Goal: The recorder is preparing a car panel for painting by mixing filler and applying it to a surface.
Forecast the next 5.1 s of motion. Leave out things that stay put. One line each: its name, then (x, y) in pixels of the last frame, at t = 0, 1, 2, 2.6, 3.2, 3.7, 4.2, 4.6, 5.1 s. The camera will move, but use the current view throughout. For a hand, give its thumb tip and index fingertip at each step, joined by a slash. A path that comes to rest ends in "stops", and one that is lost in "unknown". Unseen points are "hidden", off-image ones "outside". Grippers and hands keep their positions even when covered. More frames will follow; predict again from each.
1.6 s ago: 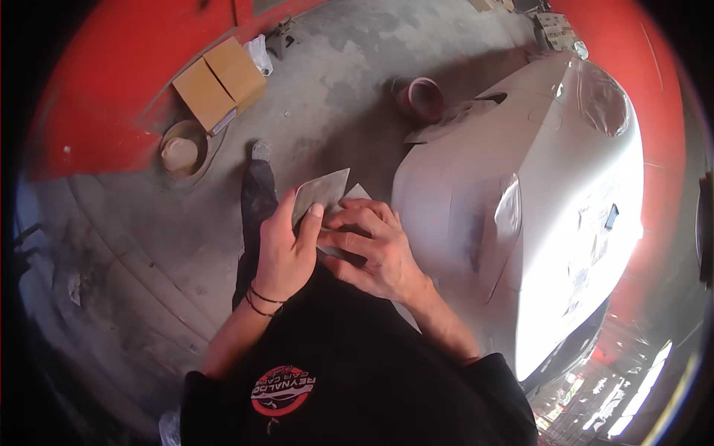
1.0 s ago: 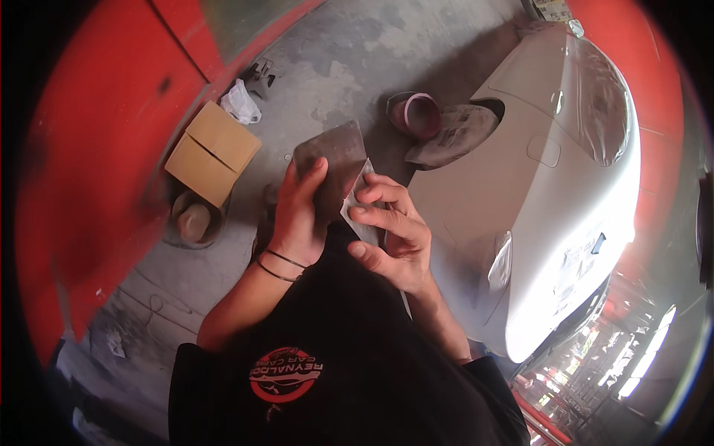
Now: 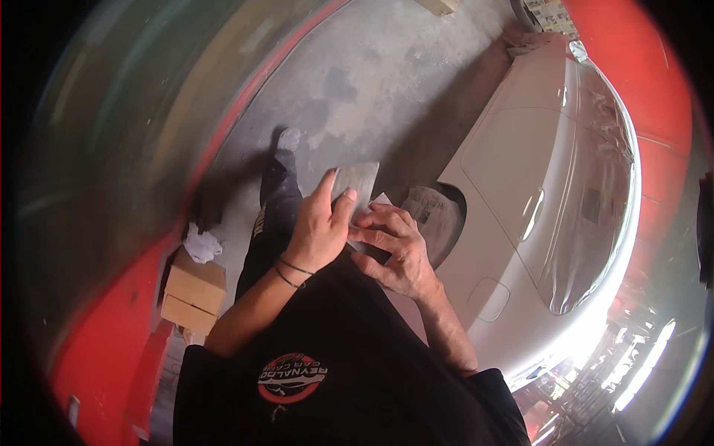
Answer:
metal spreader plate with a blob of filler: (356, 192) outside (541, 1) outside outside outside outside outside outside
thin metal putty spreader: (374, 223) (531, 29) (552, 15) (549, 4) (541, 5) outside (550, 2) outside outside
left hand: (355, 190)/(345, 170) outside outside outside outside outside outside outside outside
right hand: (359, 261)/(352, 238) (523, 31)/(525, 23) (551, 18)/(549, 12) (549, 7)/(548, 3) (541, 9)/(538, 1) outside (549, 5)/outside (548, 0)/outside outside

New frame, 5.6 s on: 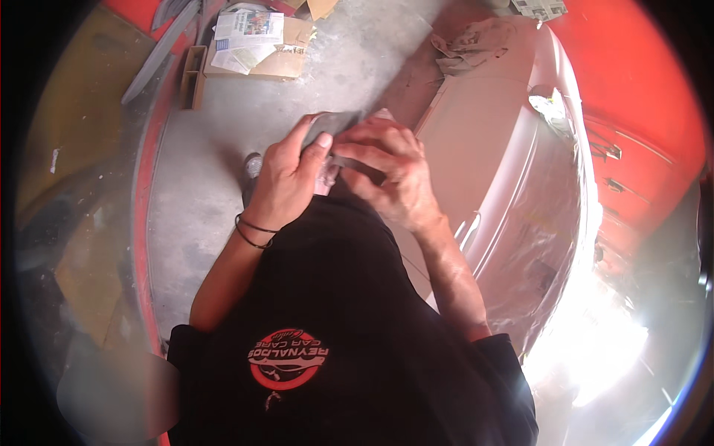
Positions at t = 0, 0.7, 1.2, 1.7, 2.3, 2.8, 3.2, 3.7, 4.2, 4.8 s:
metal spreader plate with a blob of filler: (330, 139) (385, 107) (389, 148) (382, 166) (362, 179) (396, 171) (404, 168) (349, 157) (345, 165) (347, 186)
thin metal putty spreader: (366, 148) (444, 114) (438, 112) (415, 169) (421, 170) (416, 124) (456, 141) (459, 180) (430, 195) (413, 170)
left hand: (327, 136)/(327, 119) (378, 109)/(370, 103) (384, 146)/(369, 137) (381, 168)/(369, 154) (350, 180)/(359, 169) (382, 167)/(397, 171) (391, 159)/(389, 146) (326, 169)/(327, 139) (323, 181)/(311, 155) (330, 187)/(330, 168)
right hand: (355, 176)/(344, 153) (455, 140)/(453, 129) (442, 127)/(434, 121) (422, 187)/(414, 186) (426, 189)/(418, 180) (425, 146)/(416, 130) (446, 154)/(441, 137) (506, 165)/(461, 154) (441, 185)/(421, 187) (420, 180)/(410, 165)

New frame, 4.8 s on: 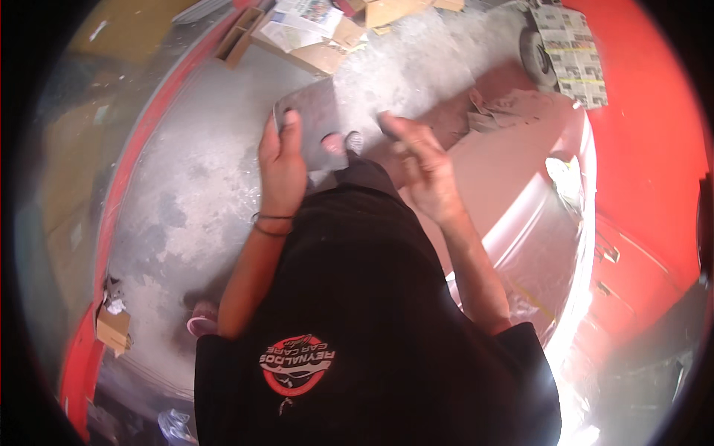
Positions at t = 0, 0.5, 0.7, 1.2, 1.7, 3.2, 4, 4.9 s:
metal spreader plate with a blob of filler: (314, 125) (285, 122) (203, 110) (277, 158) (254, 168) (287, 147) (282, 164) (290, 158)
thin metal putty spreader: (392, 132) (325, 158) (318, 167) (306, 185) (294, 178) (318, 175) (349, 159) (340, 162)
left hand: (293, 114)/(304, 103) (280, 124)/(275, 110) (172, 116)/(169, 106) (263, 157)/(284, 146) (241, 162)/(248, 148) (281, 153)/(280, 140) (267, 156)/(269, 143) (268, 150)/(274, 137)
right hand: (396, 148)/(389, 123) (332, 185)/(304, 180) (324, 198)/(293, 194) (303, 226)/(292, 192) (301, 211)/(285, 198) (323, 208)/(301, 195) (350, 190)/(330, 175) (339, 194)/(321, 175)

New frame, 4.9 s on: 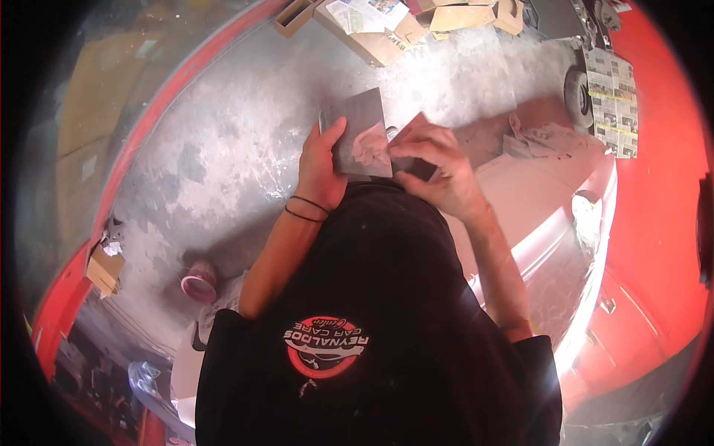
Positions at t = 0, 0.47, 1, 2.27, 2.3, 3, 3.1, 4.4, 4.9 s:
metal spreader plate with a blob of filler: (359, 133) (407, 121) (414, 139) (429, 119) (429, 119) (427, 120) (426, 118) (406, 114) (443, 119)
thin metal putty spreader: (416, 148) (424, 160) (459, 151) (438, 126) (438, 126) (436, 126) (435, 124) (417, 122) (449, 133)
left hand: (340, 118)/(346, 108) (406, 128)/(400, 120) (405, 122)/(406, 124) (426, 113)/(425, 115) (426, 113)/(426, 114) (425, 113)/(424, 115) (423, 111)/(423, 113) (403, 107)/(400, 107) (445, 112)/(441, 114)
right hand: (406, 180)/(397, 156) (411, 196)/(404, 182) (450, 172)/(454, 151) (442, 174)/(448, 168) (446, 173)/(451, 167) (446, 175)/(457, 167) (439, 177)/(451, 169) (497, 129)/(485, 121) (541, 130)/(537, 126)

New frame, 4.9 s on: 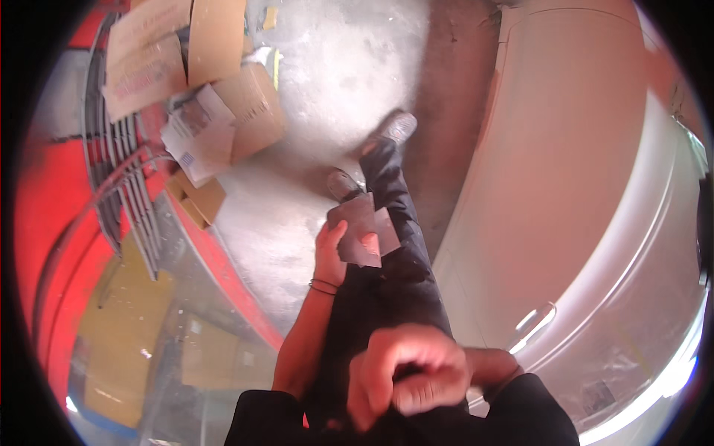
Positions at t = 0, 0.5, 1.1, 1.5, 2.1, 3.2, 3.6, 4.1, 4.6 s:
metal spreader plate with a blob of filler: (356, 229) (468, 82) (517, 26) (492, 63) (566, 133) (528, 36) (457, 74) (445, 100) (468, 62)
thin metal putty spreader: (385, 232) (503, 102) (515, 77) (575, 116) (566, 174) (485, 55) (438, 64) (444, 86) (441, 71)
left hand: (344, 224)/(351, 215) (455, 67)/(454, 71) (508, 5)/(509, 21) (484, 39)/(481, 48) (575, 136)/(563, 119) (539, 46)/(525, 46) (459, 74)/(457, 82) (456, 102)/(449, 111) (477, 69)/(472, 76)
right hand: (404, 420)/(382, 415) (699, 236)/(694, 232) (507, 68)/(491, 60) (612, 131)/(581, 103) (561, 175)/(565, 157) (483, 42)/(497, 58) (431, 50)/(445, 59) (439, 67)/(449, 84) (437, 65)/(448, 73)

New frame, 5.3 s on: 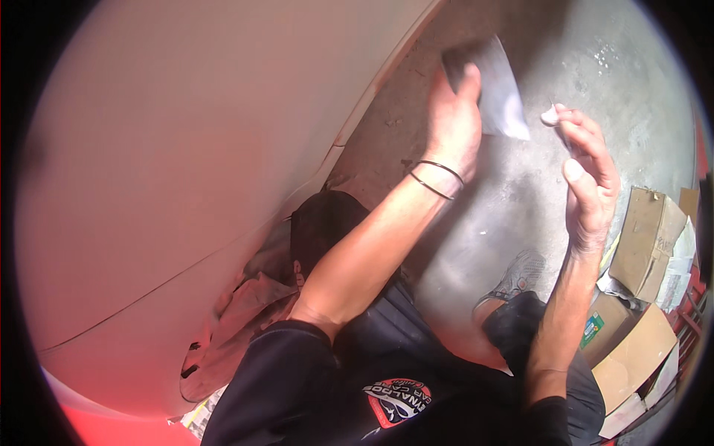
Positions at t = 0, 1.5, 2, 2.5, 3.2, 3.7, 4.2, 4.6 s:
metal spreader plate with a blob of filler: (489, 89) (498, 106) (474, 82) (486, 95) (557, 116) (480, 109) (400, 187) (407, 195)
thin metal putty spreader: (561, 128) (568, 169) (517, 163) (555, 154) (644, 183) (536, 133) (465, 160) (442, 215)
left hand: (474, 66)/(456, 51) (481, 87)/(495, 86) (458, 62)/(445, 46) (466, 74)/(486, 75) (549, 85)/(559, 73) (471, 97)/(473, 90) (384, 178)/(386, 172) (400, 190)/(395, 185)
right hand: (542, 172)/(540, 133) (559, 183)/(554, 150) (504, 202)/(495, 174) (543, 179)/(546, 152) (621, 219)/(620, 189) (538, 169)/(523, 146) (467, 175)/(451, 164) (456, 226)/(438, 220)

